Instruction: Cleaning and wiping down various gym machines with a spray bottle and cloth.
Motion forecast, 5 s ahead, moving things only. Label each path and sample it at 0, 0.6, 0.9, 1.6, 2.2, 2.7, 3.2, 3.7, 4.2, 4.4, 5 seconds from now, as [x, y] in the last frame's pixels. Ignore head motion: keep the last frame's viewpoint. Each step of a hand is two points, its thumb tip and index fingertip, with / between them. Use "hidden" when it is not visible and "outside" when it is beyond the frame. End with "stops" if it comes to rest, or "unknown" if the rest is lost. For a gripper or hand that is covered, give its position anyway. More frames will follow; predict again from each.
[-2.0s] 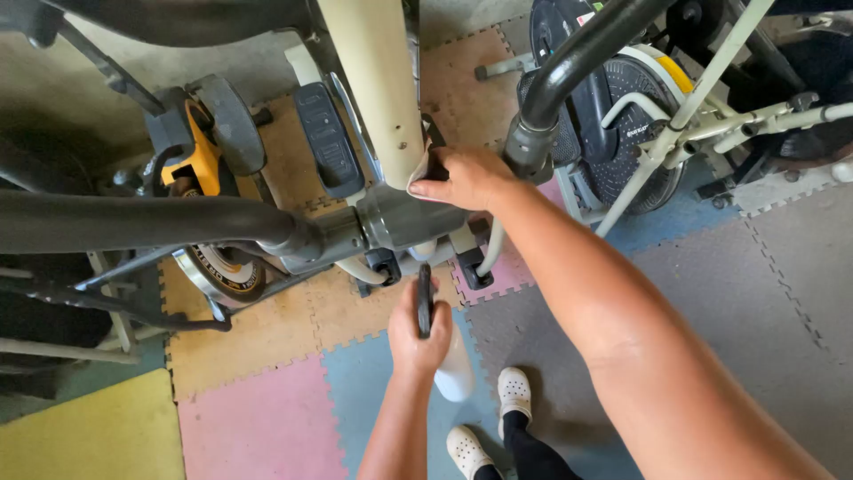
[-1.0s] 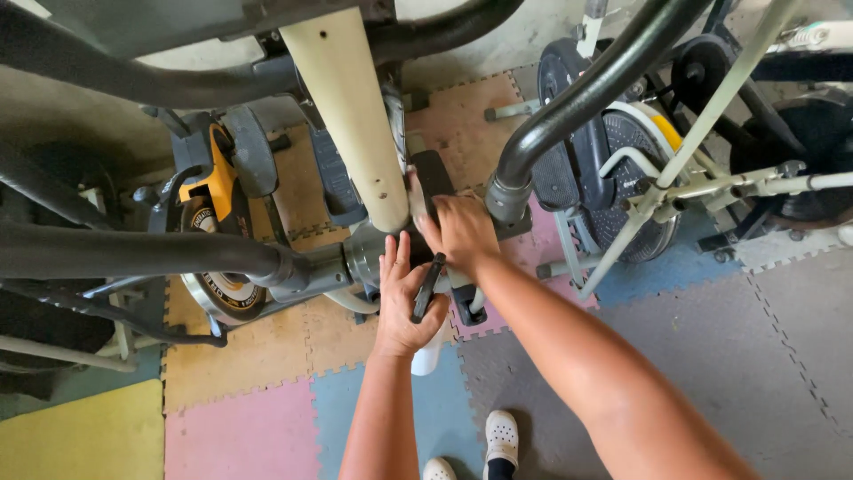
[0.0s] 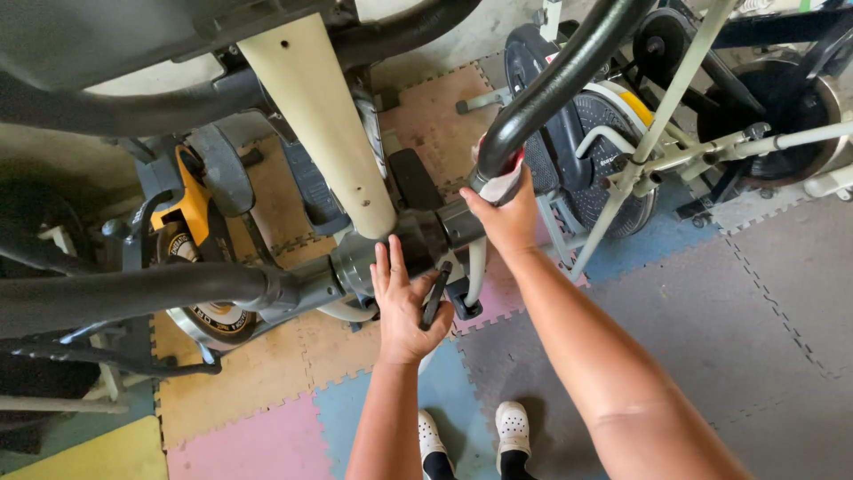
white spray bottle with black trigger: [429, 327] [433, 314] [435, 309] [437, 304] [434, 308] [393, 370] [353, 383] [363, 376] [376, 383] [377, 376] [339, 387]
pink and gray cleaning cloth: [500, 176] [499, 204] [466, 200] [527, 236] [491, 220] [440, 262] [378, 276] [337, 228] [400, 256] [333, 259] [278, 250]
left hand: [444, 308]/[439, 272] [447, 306]/[441, 269] [447, 301]/[440, 264] [449, 297]/[442, 263] [448, 302]/[441, 267] [410, 350]/[425, 304] [360, 343]/[350, 320] [364, 336]/[345, 311] [367, 336]/[347, 312] [364, 337]/[344, 312] [325, 350]/[303, 330]
right hand: [464, 193]/[505, 155] [496, 231]/[489, 203] [445, 255]/[453, 193] [531, 260]/[533, 222] [474, 226]/[516, 201] [449, 254]/[438, 249] [387, 261]/[389, 260] [356, 238]/[348, 216] [422, 278]/[391, 273] [369, 282]/[328, 259] [301, 291]/[287, 251]

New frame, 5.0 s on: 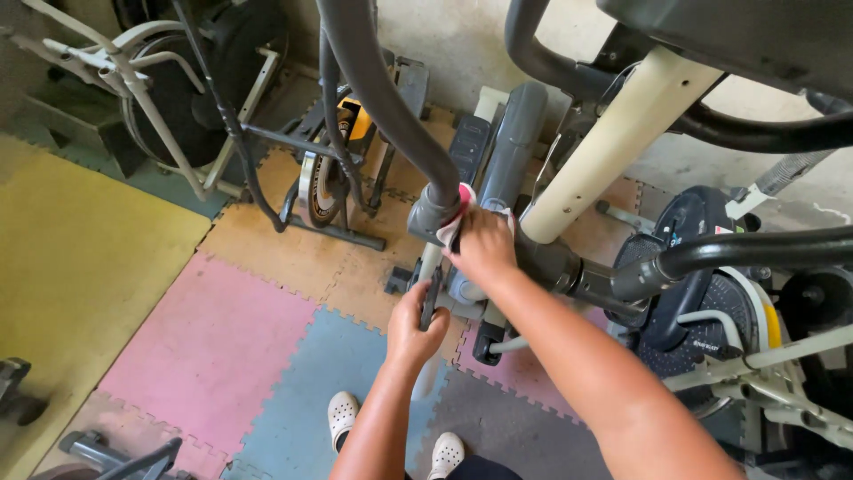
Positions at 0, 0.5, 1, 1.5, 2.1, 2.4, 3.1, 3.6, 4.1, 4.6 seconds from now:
white spray bottle with black trigger: [428, 344] [402, 306] [369, 291] [345, 280] [355, 277] [369, 271] [377, 275] [378, 273] [368, 280] [322, 264]
pink and gray cleaning cloth: [460, 220] [466, 242] [463, 265] [428, 287] [454, 256] [444, 274] [455, 220] [449, 226] [416, 300] [441, 292]
left hand: [442, 312]/[435, 285] [423, 289]/[426, 252] [394, 285]/[416, 259] [379, 274]/[407, 259] [381, 273]/[409, 268] [393, 267]/[417, 243] [401, 258]/[417, 237] [399, 259]/[416, 237] [398, 258]/[416, 243] [350, 255]/[372, 252]
right hand: [450, 258]/[464, 226] [450, 277]/[457, 245] [419, 288]/[446, 262] [462, 284]/[447, 261] [498, 295]/[496, 254] [484, 261]/[468, 246] [433, 239]/[441, 210] [426, 250]/[433, 216] [420, 302]/[427, 267] [412, 263]/[430, 265]

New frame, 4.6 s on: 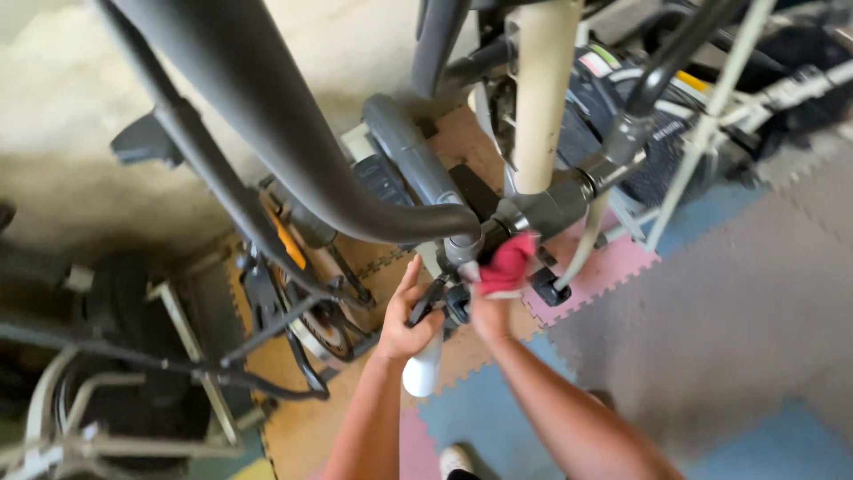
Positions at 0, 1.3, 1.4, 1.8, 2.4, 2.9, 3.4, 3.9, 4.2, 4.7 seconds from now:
white spray bottle with black trigger: [422, 347] [400, 375] [402, 376] [439, 339] [499, 297] [481, 308] [481, 317] [429, 348] [397, 365] [367, 363]
pink and gray cleaning cloth: [505, 265] [441, 262] [444, 277] [494, 229] [424, 242] [423, 221] [424, 210] [448, 236] [470, 262] [409, 261]
left hand: [433, 315]/[442, 295] [409, 352]/[424, 325] [411, 352]/[426, 326] [440, 320]/[429, 290] [502, 280]/[481, 257] [479, 288]/[455, 268] [476, 285]/[453, 262] [434, 312]/[426, 286] [409, 329]/[414, 302] [377, 337]/[385, 307]
right hand: [464, 272]/[473, 259] [423, 271]/[454, 239] [431, 286]/[452, 253] [483, 241]/[489, 212] [422, 216]/[402, 218] [426, 226]/[398, 210] [418, 181]/[397, 195] [450, 259]/[435, 224] [459, 277]/[465, 256] [415, 291]/[414, 258]

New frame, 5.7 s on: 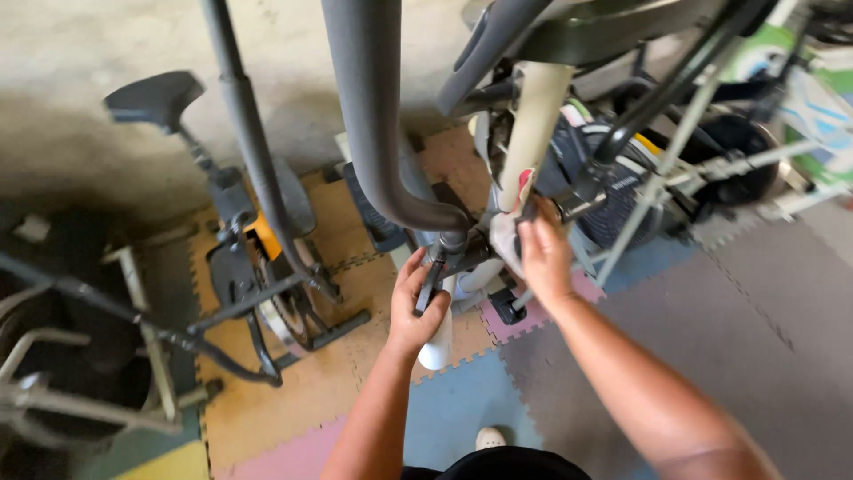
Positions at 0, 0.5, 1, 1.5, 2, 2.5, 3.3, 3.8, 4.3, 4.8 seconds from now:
white spray bottle with black trigger: [433, 325] [458, 338] [439, 337] [373, 314] [383, 308] [372, 311] [360, 308] [390, 302] [454, 309] [467, 312]
pink and gray cleaning cloth: [514, 224] [468, 233] [468, 242] [479, 250] [490, 296] [469, 282] [472, 258] [485, 255] [493, 230] [477, 218]
left hand: [441, 296]/[443, 265] [462, 309]/[458, 279] [450, 309]/[451, 278] [401, 295]/[416, 278] [416, 287]/[423, 271] [411, 292]/[426, 270] [387, 294]/[404, 270] [414, 287]/[428, 264] [467, 284]/[465, 260] [477, 285]/[472, 260]
right hand: [520, 224]/[519, 203] [464, 260]/[443, 232] [451, 264]/[450, 229] [455, 243]/[472, 227] [479, 301]/[494, 281] [444, 287]/[455, 270] [455, 237]/[479, 234] [463, 262]/[475, 232] [481, 255]/[468, 223] [468, 227]/[478, 199]

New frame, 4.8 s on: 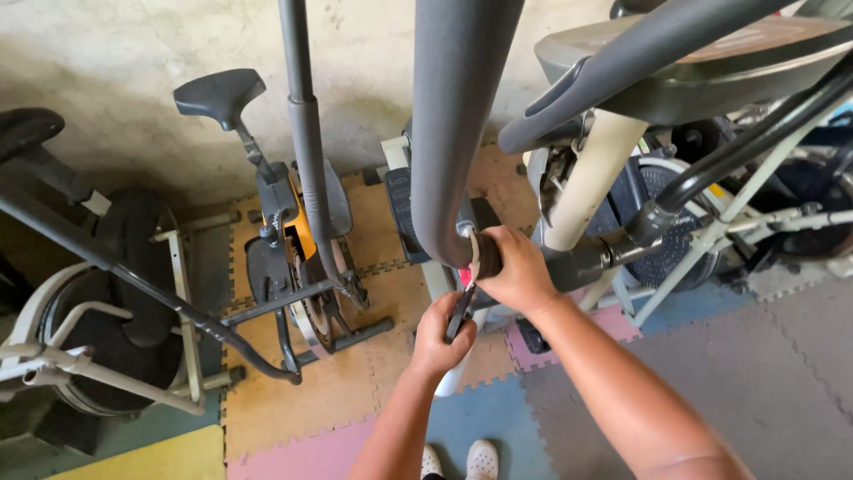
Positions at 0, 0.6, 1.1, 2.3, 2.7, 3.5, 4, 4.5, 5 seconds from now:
white spray bottle with black trigger: [453, 352] [462, 337] [501, 320] [493, 321] [472, 326] [442, 308] [440, 314] [451, 317] [446, 323]
pink and gray cleaning cloth: [478, 256] [499, 246] [482, 213] [493, 174] [495, 237] [521, 139] [485, 224] [523, 145] [499, 237]
left hand: [468, 325]/[467, 299] [473, 309]/[471, 283] [500, 284]/[487, 258] [496, 289]/[491, 262] [481, 292]/[476, 266] [455, 269]/[452, 241] [449, 269]/[448, 242] [453, 276]/[449, 248] [445, 280]/[442, 257]
right hand: [468, 263]/[482, 237] [478, 263]/[485, 235] [480, 230]/[462, 192] [455, 202]/[468, 185] [479, 238]/[493, 217] [486, 154]/[483, 120] [464, 228]/[481, 204] [545, 146]/[476, 131] [483, 247]/[501, 232]

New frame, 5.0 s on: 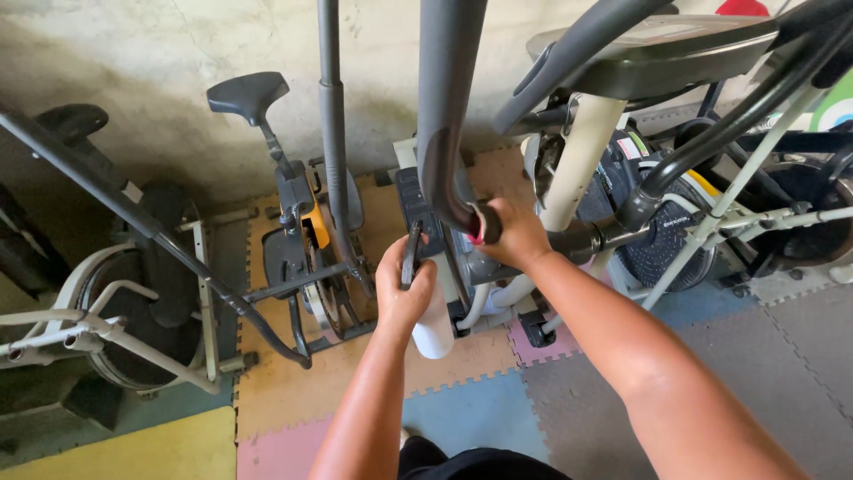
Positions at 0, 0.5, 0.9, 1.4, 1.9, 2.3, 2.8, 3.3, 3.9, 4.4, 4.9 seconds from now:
white spray bottle with black trigger: [428, 304] [396, 269] [356, 267] [355, 289] [345, 288] [346, 287] [351, 289] [346, 282] [354, 282] [353, 283] [374, 276]
pink and gray cleaning cloth: [482, 225] [435, 208] [466, 158] [427, 261] [437, 219] [448, 215] [457, 237] [461, 139] [457, 197] [490, 268] [487, 280]
left hand: [427, 263]/[424, 242] [404, 233]/[407, 208] [380, 243]/[393, 220] [382, 263]/[397, 247] [369, 263]/[387, 245] [370, 262]/[389, 243] [376, 261]/[394, 247] [370, 256]/[388, 241] [379, 256]/[396, 241] [377, 257]/[394, 240] [400, 246]/[415, 233]
right hand: [467, 235]/[484, 221] [412, 199]/[434, 191] [431, 144]/[448, 130] [410, 242]/[444, 238] [407, 266]/[426, 193] [425, 258]/[418, 221] [428, 256]/[434, 229] [421, 169]/[418, 136] [418, 234]/[425, 196] [456, 274]/[461, 252] [513, 292]/[504, 284]

